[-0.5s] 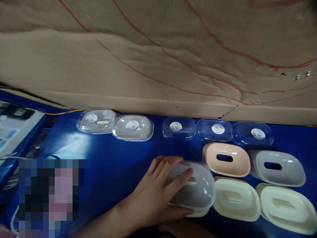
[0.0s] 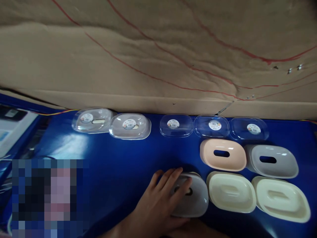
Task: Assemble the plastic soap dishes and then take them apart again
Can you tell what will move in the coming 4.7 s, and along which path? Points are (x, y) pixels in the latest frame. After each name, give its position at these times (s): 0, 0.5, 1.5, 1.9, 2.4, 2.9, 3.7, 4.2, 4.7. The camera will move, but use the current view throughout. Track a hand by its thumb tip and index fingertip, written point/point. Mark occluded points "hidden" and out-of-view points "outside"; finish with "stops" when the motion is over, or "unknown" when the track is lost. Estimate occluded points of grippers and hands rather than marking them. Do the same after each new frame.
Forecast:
grey slotted soap dish insert: (187, 195) (168, 174) (157, 160) (159, 174) (161, 170) (168, 134) (168, 130) stops
cream soap dish base: hidden hidden (144, 166) (151, 157) (159, 147) (166, 139) (168, 130) stops
clear soap dish lid with sticker: (176, 126) (176, 126) (163, 159) (158, 173) (159, 169) (168, 131) (168, 126) stops
cream soap dish base: (231, 192) (231, 192) (231, 192) (231, 192) (231, 192) (231, 192) (186, 192) (173, 187) (173, 186)
peach slotted soap dish insert: (223, 155) (223, 155) (223, 155) (223, 155) (223, 155) (223, 155) (223, 155) (202, 155) (195, 151)
left hand: (187, 219)/(190, 181) (163, 188)/(169, 167) (147, 174)/(134, 148) (154, 188)/(146, 159) (153, 188)/(148, 164) (148, 182)/(146, 169) (169, 224)/(178, 205) (155, 199)/(165, 182) (159, 200)/(163, 179)

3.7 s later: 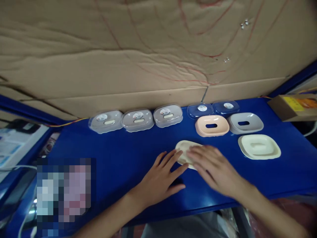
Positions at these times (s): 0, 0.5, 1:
cream soap dish base: (191, 155) (180, 160) (180, 160)
peach slotted soap dish insert: (212, 126) (197, 132) (192, 132)
left hand: (182, 185)/(187, 166) (167, 169)/(173, 149) (170, 171)/(171, 147)
right hand: (195, 164)/(184, 151) (198, 149)/(193, 131) (195, 142)/(194, 128)

